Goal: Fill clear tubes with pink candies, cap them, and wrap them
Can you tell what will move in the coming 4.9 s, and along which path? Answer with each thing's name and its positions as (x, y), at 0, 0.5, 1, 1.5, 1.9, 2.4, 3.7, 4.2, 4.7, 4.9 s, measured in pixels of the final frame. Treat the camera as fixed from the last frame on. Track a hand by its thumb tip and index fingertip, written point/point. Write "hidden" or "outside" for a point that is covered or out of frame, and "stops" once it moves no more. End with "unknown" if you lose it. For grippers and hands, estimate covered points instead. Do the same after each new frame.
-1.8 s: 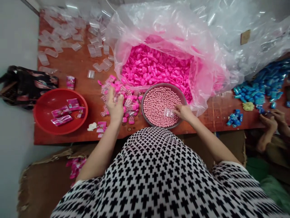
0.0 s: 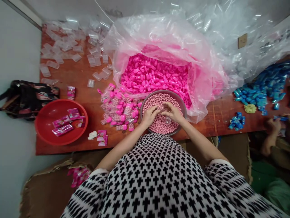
clear candy tube: (162, 110) (163, 110) (158, 103) (158, 103) (159, 107) (160, 116) (155, 119) (123, 107) hidden hidden
clear candy tube: (168, 120) (168, 120) (168, 120) (168, 120) (168, 120) (168, 120) hidden (170, 120) (169, 107) (160, 111)
pink plastic cap: hidden hidden hidden hidden (182, 90) (163, 110) (157, 114) hidden hidden hidden
left hand: (159, 110)/(161, 107) (160, 112)/(162, 109) (158, 107)/(160, 105) (159, 107)/(160, 105) (160, 109)/(162, 106) (162, 115)/(163, 114) (156, 117)/(158, 115) (130, 105)/(128, 100) (158, 117)/(159, 112) (160, 113)/(160, 108)
right hand: (162, 113)/(161, 106) (163, 114)/(160, 110) (177, 96)/(177, 94) (179, 88)/(179, 87) (180, 91)/(180, 88) (164, 115)/(166, 115) (153, 123)/(157, 112) (168, 117)/(172, 114) (165, 111)/(167, 108) (162, 111)/(161, 106)

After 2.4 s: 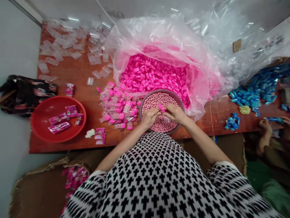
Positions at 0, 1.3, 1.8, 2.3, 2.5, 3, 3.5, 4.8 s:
clear candy tube: (159, 112) (154, 117) (123, 103) hidden hidden hidden hidden hidden
clear candy tube: (166, 119) hidden (168, 119) (168, 106) (160, 109) (166, 106) (158, 111) (153, 108)
pink plastic cap: (162, 108) (156, 113) hidden hidden hidden hidden hidden hidden
left hand: (161, 113)/(162, 113) (155, 115)/(157, 113) (130, 103)/(128, 98) (157, 115)/(158, 111) (159, 112)/(159, 107) (156, 111)/(156, 109) (156, 112)/(157, 107) (156, 106)/(157, 105)
right hand: (163, 113)/(165, 113) (152, 121)/(156, 111) (167, 116)/(170, 113) (164, 110)/(166, 107) (161, 110)/(160, 105) (165, 107)/(165, 109) (159, 112)/(159, 110) (170, 100)/(169, 97)

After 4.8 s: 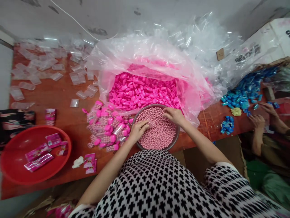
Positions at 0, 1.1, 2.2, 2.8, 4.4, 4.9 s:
clear candy tube: (147, 125) (150, 115) (148, 125) (152, 128) hidden hidden
pink plastic cap: hidden (164, 102) (155, 123) (158, 127) hidden hidden
left hand: (149, 125)/(151, 122) (153, 115)/(154, 111) (151, 126)/(152, 120) (153, 129)/(155, 125) unknown
right hand: (163, 115)/(163, 112) (165, 103)/(162, 97) (162, 126)/(158, 121) (164, 126)/(158, 124) (200, 46)/(204, 48) (196, 32)/(195, 32)

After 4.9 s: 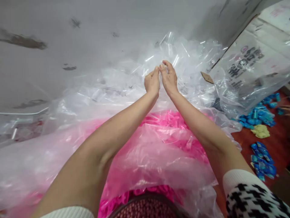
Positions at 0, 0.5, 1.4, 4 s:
handful of empty clear tubes: (160, 71) (190, 119) outside outside
right hand: (162, 63)/(163, 61) (156, 172)/(150, 151) outside outside

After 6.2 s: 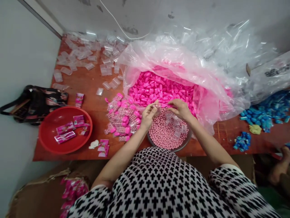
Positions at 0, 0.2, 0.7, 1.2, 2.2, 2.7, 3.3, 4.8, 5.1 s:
clear candy tube: (157, 107) (163, 114) (167, 127) (161, 132) (159, 143) (157, 145) (157, 144) (153, 137) (154, 137)
pink plastic cap: (169, 105) (167, 114) (172, 120) (165, 130) (163, 142) (161, 143) (161, 142) (156, 135) (157, 133)
left hand: (157, 109)/(156, 106) (162, 114)/(162, 112) (162, 127)/(164, 122) (162, 131)/(165, 128) (159, 143)/(161, 138) (159, 144)/(163, 141) (157, 143)/(160, 140) (153, 136)/(156, 132) (154, 135)/(157, 132)
right hand: (167, 108)/(167, 104) (166, 118)/(163, 112) (171, 125)/(169, 118) (168, 136)/(164, 131) (166, 144)/(161, 139) (163, 144)/(161, 141) (162, 139)/(157, 140) (157, 136)/(153, 135) (156, 129)/(152, 135)

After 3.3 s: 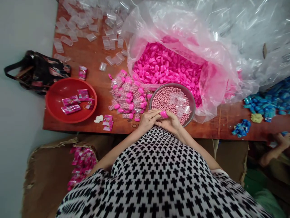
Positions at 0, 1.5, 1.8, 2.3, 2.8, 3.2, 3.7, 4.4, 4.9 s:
clear candy tube: (160, 116) (157, 108) (158, 110) (124, 92) hidden hidden hidden hidden hidden
pink plastic cap: (164, 114) (160, 106) (161, 106) hidden hidden hidden hidden hidden hidden
clear candy tube: hidden hidden hidden (172, 100) (168, 103) (164, 104) (159, 107) (153, 91) (159, 95)
pink plastic cap: hidden hidden hidden hidden hidden hidden (156, 76) (160, 71) (162, 91)
left hand: (161, 115)/(163, 113) (158, 107)/(160, 104) (158, 107)/(160, 105) (130, 95)/(127, 90) (151, 106)/(152, 102) (163, 108)/(164, 101) (161, 109)/(162, 105) (155, 91)/(157, 88) (161, 97)/(163, 95)
right hand: (166, 111)/(161, 113) (162, 106)/(157, 106) (160, 102)/(156, 107) (173, 102)/(170, 100) (168, 106)/(166, 107) (166, 106)/(165, 103) (157, 78)/(155, 76) (162, 71)/(161, 69) (165, 96)/(162, 93)

